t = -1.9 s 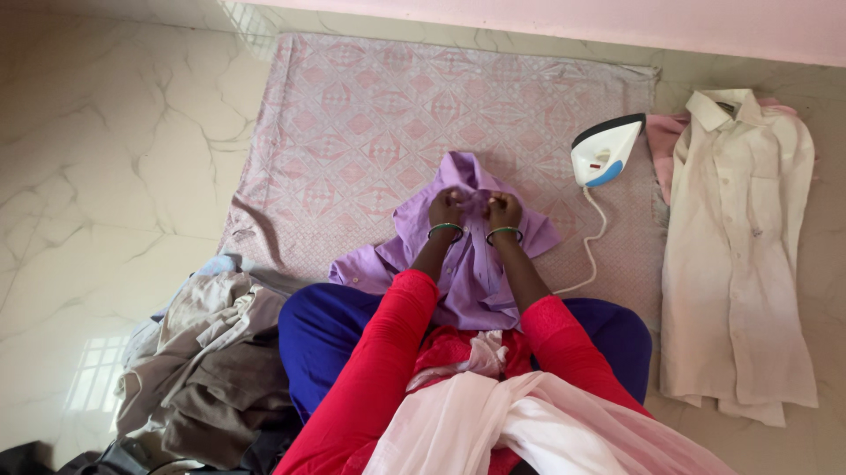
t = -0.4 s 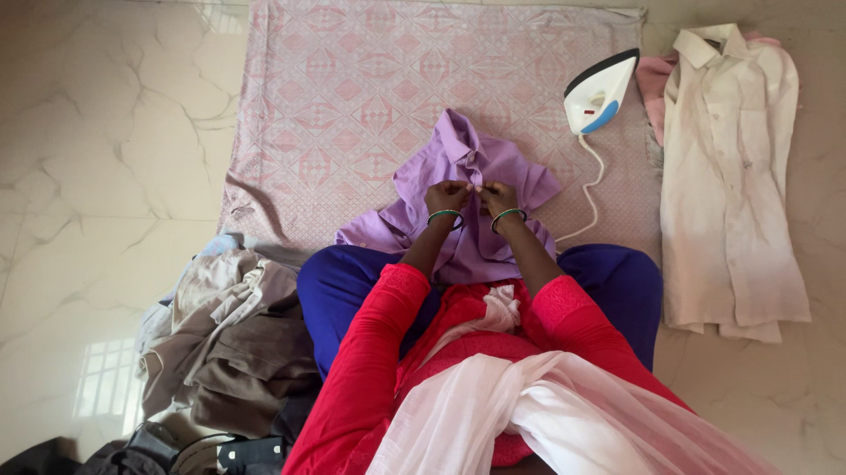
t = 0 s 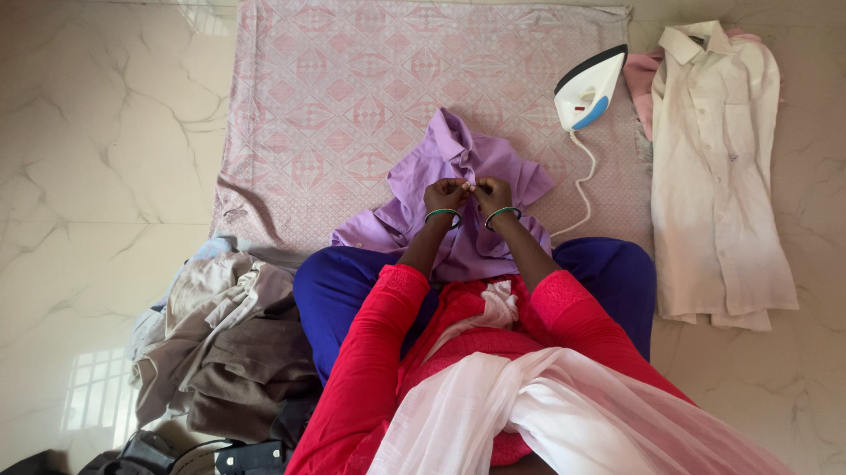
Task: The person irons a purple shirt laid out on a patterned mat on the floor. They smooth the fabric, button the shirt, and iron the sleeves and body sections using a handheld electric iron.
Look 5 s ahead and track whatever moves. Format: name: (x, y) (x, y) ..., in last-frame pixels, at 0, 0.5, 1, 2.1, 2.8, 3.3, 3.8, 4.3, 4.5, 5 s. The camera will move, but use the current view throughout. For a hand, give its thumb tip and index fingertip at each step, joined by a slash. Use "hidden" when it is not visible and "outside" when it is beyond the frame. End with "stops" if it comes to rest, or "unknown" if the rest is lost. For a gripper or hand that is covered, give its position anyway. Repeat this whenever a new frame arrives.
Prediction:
purple short-sleeved shirt: (461, 203) (464, 202) (462, 203) (459, 200) (460, 172) (458, 176) (465, 182) (469, 191) stops
left hand: (467, 182)/(465, 181) (466, 183)/(465, 182) (465, 185)/(464, 185) (465, 191)/(458, 182) (444, 196)/(428, 165) (428, 199)/(425, 190) (448, 255)/(457, 235) (461, 202)/(465, 194) (461, 197)/(469, 181) (458, 202)/(460, 200)
right hand: (471, 185)/(472, 185) (473, 187)/(474, 185) (472, 188)/(475, 186) (467, 178)/(473, 171) (487, 91)/(492, 74) (486, 198)/(494, 190) (500, 259)/(490, 242) (469, 195)/(470, 187) (471, 200)/(481, 190) (480, 192)/(484, 192)

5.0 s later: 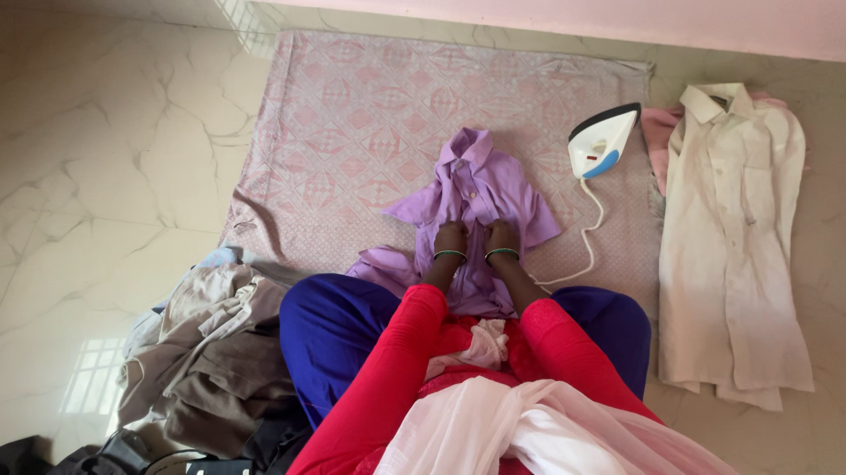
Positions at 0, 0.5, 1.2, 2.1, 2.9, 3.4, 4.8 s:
left hand: (463, 231)/(465, 230) (475, 222)/(473, 221) (477, 223)/(473, 220) (453, 241)/(454, 233) (462, 257)/(461, 256) (469, 261)/(466, 257) (476, 256)/(474, 255)
right hand: (486, 224)/(490, 225) (478, 222)/(479, 227) (483, 222)/(479, 227) (499, 239)/(503, 233) (488, 267)/(483, 256) (484, 255)/(484, 250) (480, 259)/(480, 258)

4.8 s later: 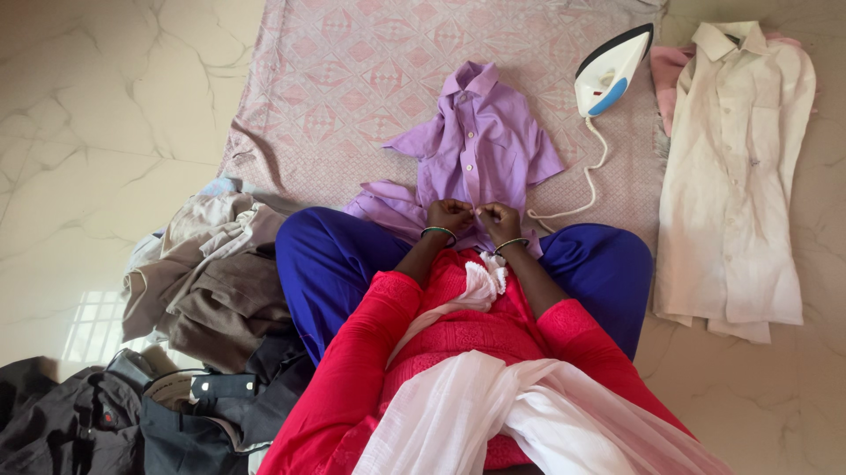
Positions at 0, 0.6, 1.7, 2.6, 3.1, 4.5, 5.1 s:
purple short-sleeved shirt: (473, 160) (471, 164) (464, 143) (461, 95) (459, 123) (457, 113) (454, 114)
left hand: (474, 207)/(472, 207) (474, 205)/(473, 200) (393, 59)/(382, 45) (335, 117)/(330, 114) (404, 221)/(399, 216) (459, 215)/(459, 211) (453, 222)/(460, 215)
right hand: (478, 210)/(478, 209) (477, 206)/(473, 209) (537, 61)/(558, 46) (554, 165)/(565, 155) (515, 240)/(507, 233) (480, 222)/(482, 226) (471, 178)/(478, 173)

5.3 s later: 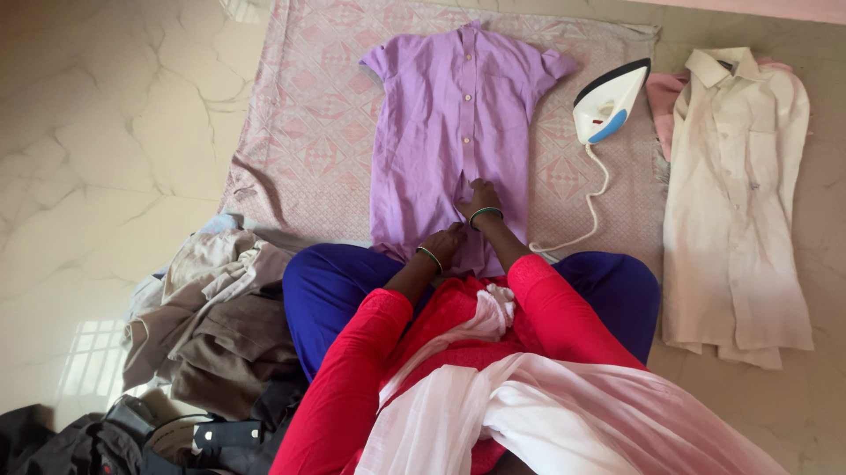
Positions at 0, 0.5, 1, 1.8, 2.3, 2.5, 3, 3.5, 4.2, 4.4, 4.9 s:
left hand: (450, 258)/(466, 238) (453, 245)/(465, 224) (455, 241)/(464, 221) (461, 193)/(459, 191) (461, 188)/(457, 189) (458, 191)/(456, 189) (441, 196)/(441, 180) (454, 265)/(452, 240) (448, 232)/(454, 229) (454, 231)/(457, 224) (454, 230)/(454, 231)
right hand: (462, 202)/(473, 184) (481, 182)/(488, 174) (468, 186)/(473, 182) (460, 195)/(469, 194) (462, 195)/(469, 196) (458, 197)/(466, 197) (487, 186)/(484, 179) (462, 263)/(472, 230) (473, 235)/(476, 232) (462, 232)/(468, 227) (469, 232)/(474, 230)

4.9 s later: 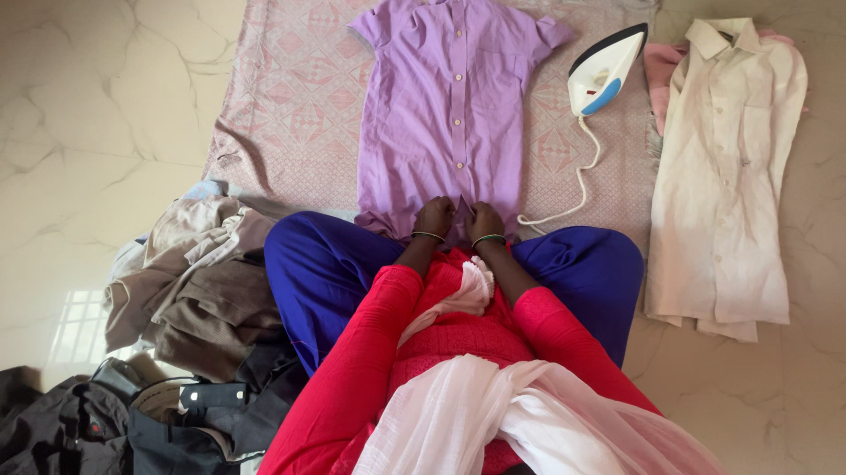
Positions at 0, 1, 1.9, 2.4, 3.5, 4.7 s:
purple short-sleeved shirt: (444, 119) (445, 119) (450, 116) (455, 118) (366, 110) (363, 115)
left hand: (451, 207)/(450, 208) (461, 206)/(461, 203) (463, 204)/(460, 202) (469, 236)/(453, 192) (335, 197)/(326, 155) (318, 155)/(316, 153)
right hand: (466, 210)/(471, 208) (462, 210)/(468, 210) (463, 207)/(464, 207) (503, 196)/(529, 190) (475, 169)/(506, 150) (492, 156)/(493, 147)

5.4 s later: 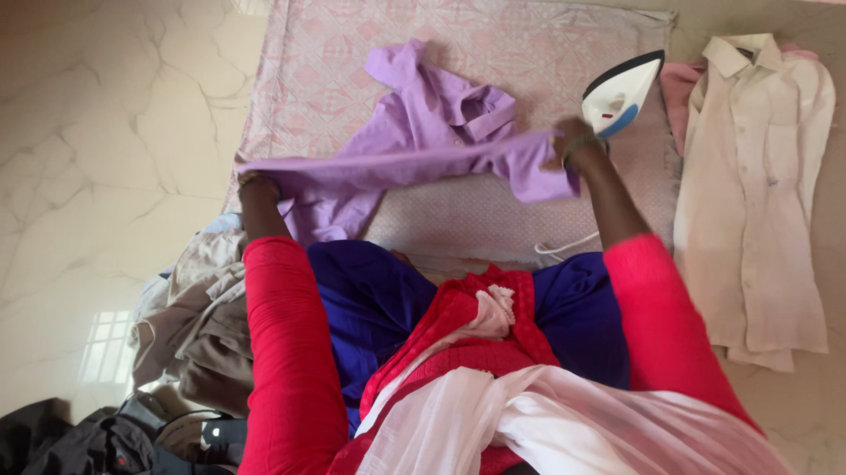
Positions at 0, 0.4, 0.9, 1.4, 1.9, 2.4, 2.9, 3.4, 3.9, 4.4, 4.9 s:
purple short-sleeved shirt: (397, 152) (320, 14) (404, 138) (413, 155) (413, 153) (428, 157) (413, 137) (404, 129) (407, 138) (411, 133) (414, 128)
left hand: (248, 173)/(243, 179) (121, 42)/(103, 33) (373, 248)/(356, 250) (451, 294)/(445, 297) (353, 79)/(323, 64) (400, 70)/(397, 50) (375, 47)/(363, 31) (442, 209)/(453, 176) (438, 204)/(440, 204) (444, 200)/(441, 189) (428, 160)/(428, 160)

